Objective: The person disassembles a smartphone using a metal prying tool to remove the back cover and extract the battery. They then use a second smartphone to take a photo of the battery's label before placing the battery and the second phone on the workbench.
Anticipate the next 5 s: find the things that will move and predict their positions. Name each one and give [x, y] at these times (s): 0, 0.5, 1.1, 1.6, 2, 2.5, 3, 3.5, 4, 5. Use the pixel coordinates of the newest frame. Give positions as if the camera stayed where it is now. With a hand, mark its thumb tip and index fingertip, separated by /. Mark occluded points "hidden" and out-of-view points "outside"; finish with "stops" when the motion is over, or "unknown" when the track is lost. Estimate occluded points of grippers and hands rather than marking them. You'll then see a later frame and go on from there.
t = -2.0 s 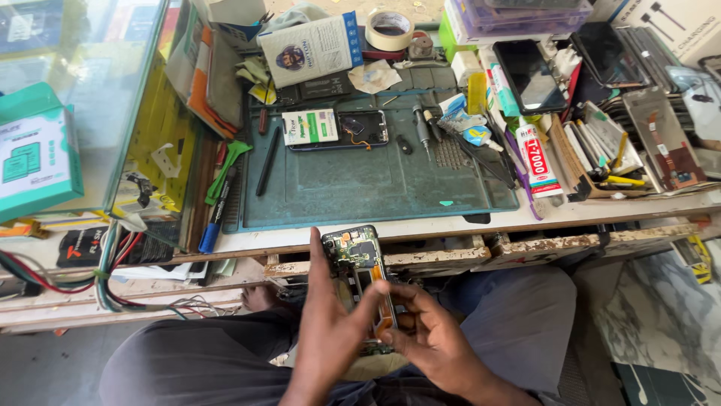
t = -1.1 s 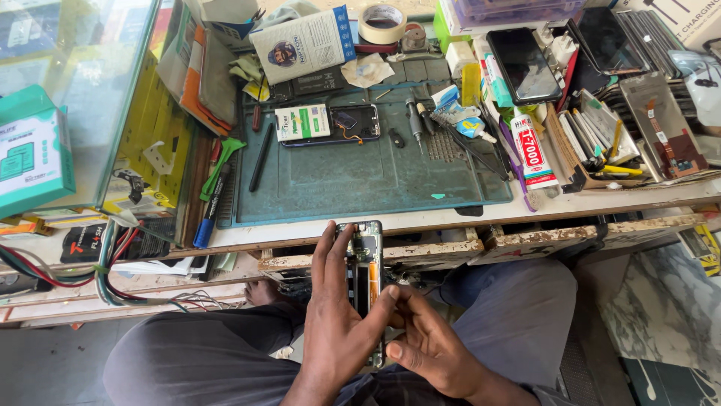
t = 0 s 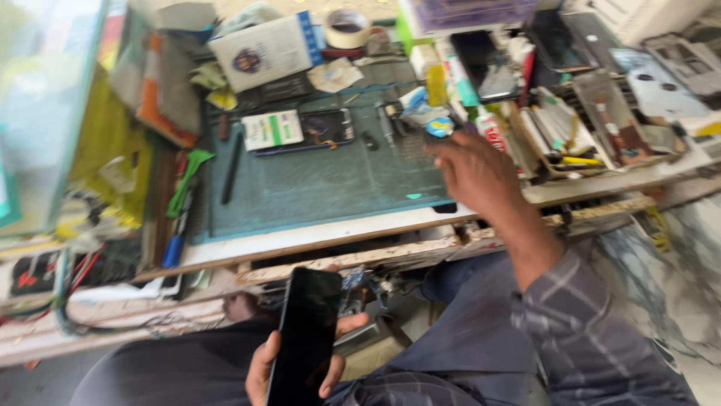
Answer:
opened smartphone with black screen and exposed circuitry: [305, 336] [298, 352] [284, 341] [290, 343] [296, 362] [326, 383] [336, 387] [341, 387] [343, 394] [351, 400]
small thin metal prying blade: hidden hidden hidden hidden [452, 171] [369, 310] [374, 316] [372, 318] [379, 329] [380, 333]
left hand: [274, 334]/[321, 286] [263, 333]/[317, 307] [246, 323]/[298, 280] [254, 329]/[312, 288] [262, 348]/[326, 312] [308, 360]/[358, 320] [327, 365]/[368, 326] [333, 362]/[371, 331] [338, 367]/[378, 340] [348, 364]/[379, 351]
right hand: [439, 162]/[430, 151] [440, 164]/[433, 150] [446, 163]/[448, 148] [436, 163]/[426, 144] [436, 169]/[438, 160] [375, 316]/[366, 304] [382, 320]/[375, 312] [379, 322]/[376, 312] [391, 332]/[385, 325] [392, 344]/[382, 332]

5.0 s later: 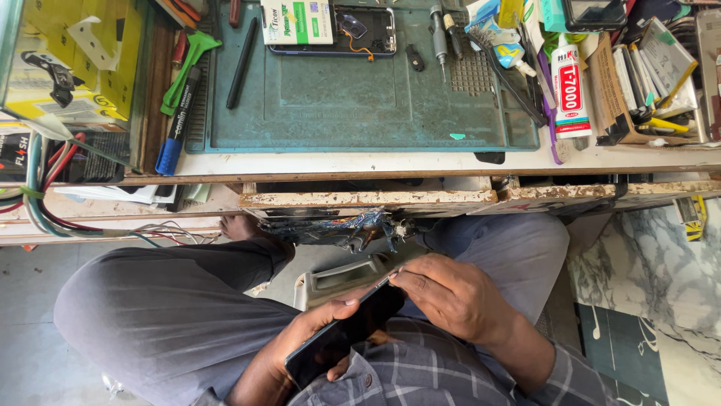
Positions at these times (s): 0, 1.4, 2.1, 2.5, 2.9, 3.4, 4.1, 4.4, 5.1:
opened smartphone with black screen and exposed circuitry: [346, 334] [331, 272] [334, 220] [333, 229] [356, 310] [363, 312] [356, 315] [350, 310] [351, 303]
small thin metal prying blade: [393, 276] [506, 110] stops
left hand: [349, 300]/[381, 291] [369, 283]/[278, 185] [295, 181]/[328, 154] [190, 240]/[287, 177] [334, 246]/[393, 267] [350, 262]/[393, 271] [345, 266]/[386, 260] [333, 260]/[381, 262] [328, 256]/[382, 264]
right hand: [405, 290]/[397, 275] [485, 156]/[493, 132] [390, 251]/[377, 206] [391, 257]/[383, 205] [400, 275]/[372, 224] [392, 270]/[380, 231] [385, 268]/[372, 229] [389, 297]/[370, 230] [352, 331]/[372, 253]

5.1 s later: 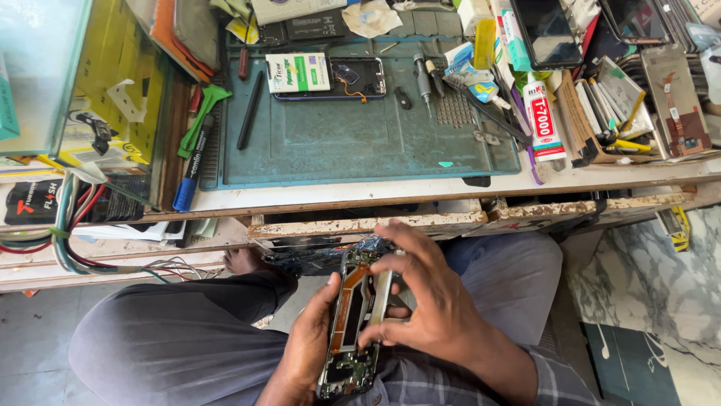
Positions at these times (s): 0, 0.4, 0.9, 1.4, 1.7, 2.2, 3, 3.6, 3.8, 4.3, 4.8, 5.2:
opened smartphone with black screen and exposed circuitry: [357, 318] [356, 316] [357, 317] [360, 320] [361, 325] [364, 332] [372, 338] [400, 335] [405, 336] [400, 343] [376, 339] [347, 328]
left hand: [333, 276]/[383, 282] [330, 273]/[376, 272] [333, 272]/[383, 269] [340, 275]/[389, 284] [343, 278]/[391, 289] [347, 283]/[389, 285] [364, 296]/[393, 279] [411, 340]/[407, 286] [425, 355]/[417, 291] [429, 362]/[410, 294] [388, 326]/[400, 281] [336, 284]/[383, 272]
right hand: [360, 344]/[374, 269] [374, 308]/[390, 266] [414, 292]/[391, 258] [390, 277]/[396, 269] [390, 279]/[391, 250] [385, 285]/[384, 252] [391, 296]/[396, 262] [410, 315]/[421, 283] [410, 330]/[429, 291] [412, 331]/[433, 295] [400, 299]/[415, 284] [377, 297]/[378, 283]

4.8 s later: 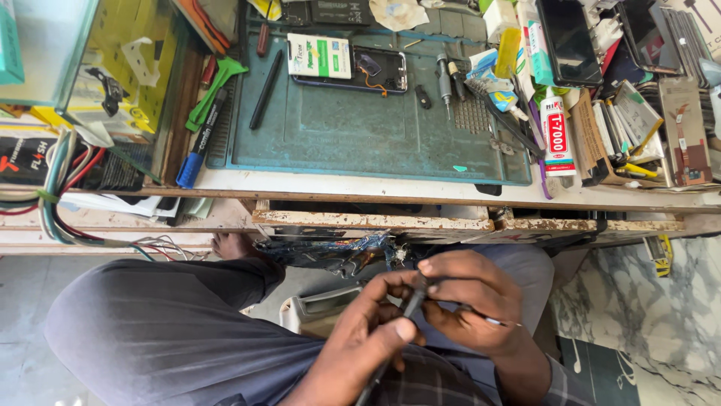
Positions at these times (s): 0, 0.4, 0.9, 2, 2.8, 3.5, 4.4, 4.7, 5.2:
opened smartphone with black screen and exposed circuitry: [391, 342] [358, 328] [355, 318] [366, 286] [318, 312] [345, 317] [364, 331] [362, 330] [354, 323]
left hand: [407, 330]/[415, 284] [351, 281]/[394, 273] [335, 267]/[388, 274] [308, 249]/[333, 195] [288, 259]/[307, 262] [329, 266]/[330, 256] [357, 289]/[351, 260] [361, 285]/[353, 257] [355, 280]/[345, 258]
right hand: [418, 303]/[436, 289] [392, 299]/[398, 285] [397, 300]/[385, 283] [405, 335]/[392, 282] [447, 348]/[430, 276] [543, 130]/[547, 114] [520, 127]/[532, 116] [523, 128]/[534, 117] [528, 130]/[539, 113]

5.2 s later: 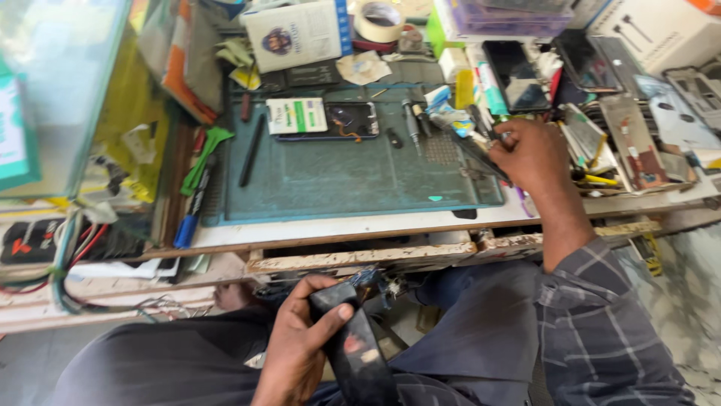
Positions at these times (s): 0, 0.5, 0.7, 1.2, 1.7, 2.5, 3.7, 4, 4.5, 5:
opened smartphone with black screen and exposed circuitry: [354, 350] [350, 344] [349, 342] [350, 343] [352, 346] [353, 349] [358, 351] [366, 348] [374, 345] [373, 346]
small thin metal prying blade: [471, 173] [470, 167] [478, 164] [412, 239] [387, 264] [360, 277] [364, 280] [377, 274] [358, 280] [354, 280]
left hand: [350, 308]/[339, 288] [344, 300]/[333, 285] [345, 300]/[334, 284] [343, 294]/[328, 276] [351, 300]/[337, 283] [360, 305]/[345, 285] [370, 311]/[350, 281] [370, 311]/[341, 269] [378, 307]/[371, 276] [378, 321]/[369, 250]
right hand: [492, 147]/[499, 131] [473, 171]/[478, 164] [473, 166]/[482, 164] [415, 241]/[415, 227] [396, 260]/[402, 255] [375, 288]/[372, 272] [374, 292]/[371, 280] [388, 280]/[382, 266] [369, 280]/[362, 268] [364, 283]/[360, 270]

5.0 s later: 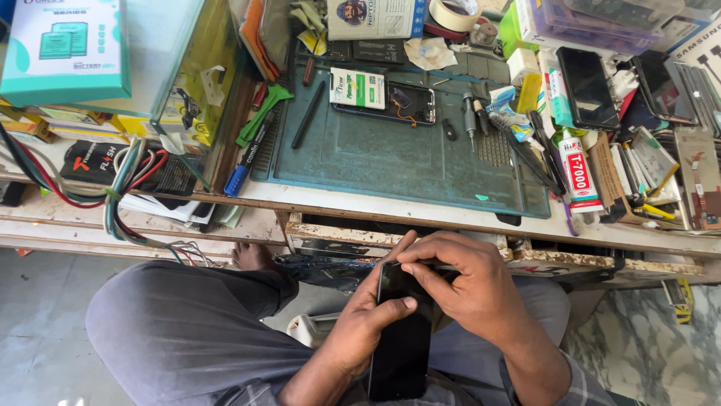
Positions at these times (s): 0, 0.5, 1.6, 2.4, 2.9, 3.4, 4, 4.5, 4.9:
opened smartphone with black screen and exposed circuitry: [401, 333] [405, 336] [411, 346] [416, 345] [413, 346] [417, 351] [410, 342] [410, 343] [419, 345]
small thin metal prying blade: [394, 264] [395, 265] [401, 278] [414, 277] [410, 277] [412, 283] [407, 275] [411, 273] [419, 278]
left hand: [412, 309]/[410, 239] [417, 312]/[413, 237] [441, 316]/[417, 238] [452, 325]/[448, 276] [447, 323]/[439, 279] [432, 326]/[421, 249] [372, 283]/[423, 268] [378, 281]/[432, 292] [387, 280]/[442, 286]
right hand: [407, 268]/[407, 254] [409, 270]/[406, 256] [422, 290]/[416, 273] [421, 276]/[410, 269] [425, 281]/[414, 270] [422, 282]/[413, 277] [423, 283]/[406, 271] [424, 283]/[416, 269] [433, 281]/[418, 278]

